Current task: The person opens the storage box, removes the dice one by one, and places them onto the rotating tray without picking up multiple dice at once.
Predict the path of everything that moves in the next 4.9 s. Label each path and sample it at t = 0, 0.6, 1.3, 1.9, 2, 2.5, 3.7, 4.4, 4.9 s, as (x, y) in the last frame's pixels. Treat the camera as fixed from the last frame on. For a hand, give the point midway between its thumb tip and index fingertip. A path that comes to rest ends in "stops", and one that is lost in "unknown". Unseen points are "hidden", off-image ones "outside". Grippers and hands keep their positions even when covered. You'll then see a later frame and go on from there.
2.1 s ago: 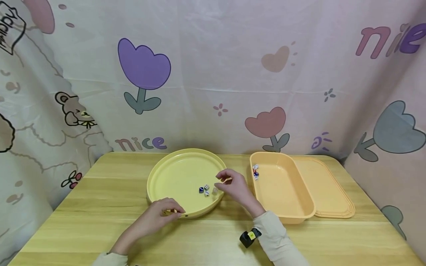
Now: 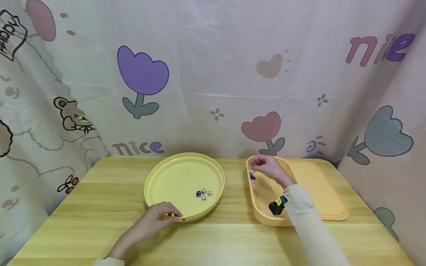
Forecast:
white die: (253, 180) (253, 180) (253, 180) (253, 178) (254, 177) (255, 169) (234, 169) (216, 178) (211, 181)
right hand: (248, 168) (252, 183) (249, 185) (250, 183) (251, 182) (251, 171) (229, 171) (211, 181) (206, 185)

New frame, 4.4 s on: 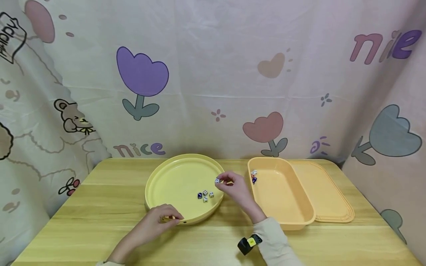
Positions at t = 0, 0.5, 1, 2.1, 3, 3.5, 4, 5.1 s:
white die: (217, 180) (212, 183) (210, 200) stops
right hand: (212, 183) (207, 186) (207, 186) (218, 173) (256, 164) (255, 178) stops

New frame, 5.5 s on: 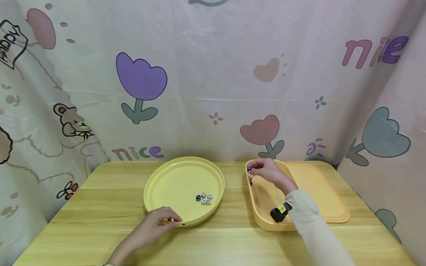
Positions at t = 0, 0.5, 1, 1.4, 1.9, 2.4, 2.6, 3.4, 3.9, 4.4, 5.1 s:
dark blue die: (249, 168) (239, 173) (220, 186) (206, 193) (205, 195) (204, 210) stops
right hand: (245, 171) (235, 176) (215, 189) (201, 197) (200, 198) (202, 195) (202, 195) (202, 192) (226, 170) (244, 166) (248, 182)

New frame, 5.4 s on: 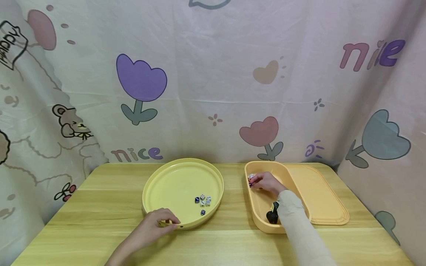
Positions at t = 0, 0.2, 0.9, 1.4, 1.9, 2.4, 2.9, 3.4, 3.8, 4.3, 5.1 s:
dark blue die: (251, 185) (251, 185) (252, 184) (251, 163) (241, 161) (222, 178) (213, 188) (214, 191) (213, 182) stops
right hand: (247, 188) (247, 188) (247, 189) (247, 168) (237, 165) (218, 182) (209, 191) (211, 189) (214, 186) (213, 186) (234, 165)

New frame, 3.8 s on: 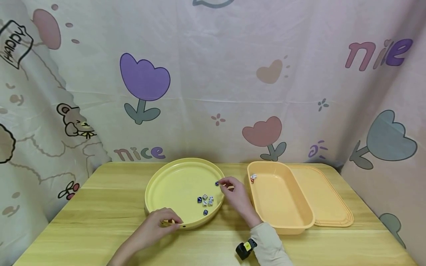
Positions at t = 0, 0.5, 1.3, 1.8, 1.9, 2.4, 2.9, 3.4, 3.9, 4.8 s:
red die: (252, 180) (252, 180) (252, 180) (252, 180) (252, 180) (252, 180) (253, 181) (253, 182) (256, 184) (250, 172)
right hand: (216, 186) (216, 186) (236, 165) (254, 169) (255, 172) (251, 185) (249, 186) (249, 187) (252, 187) (246, 175)

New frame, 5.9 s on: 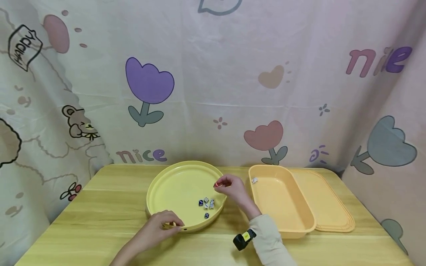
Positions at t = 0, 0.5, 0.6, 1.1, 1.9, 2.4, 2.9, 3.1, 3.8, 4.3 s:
red die: (216, 185) (217, 185) (217, 185) (218, 196) stops
right hand: (212, 189) (213, 189) (212, 189) (213, 187) (214, 184) (230, 165) (251, 171) (253, 174) (253, 184) (254, 183)

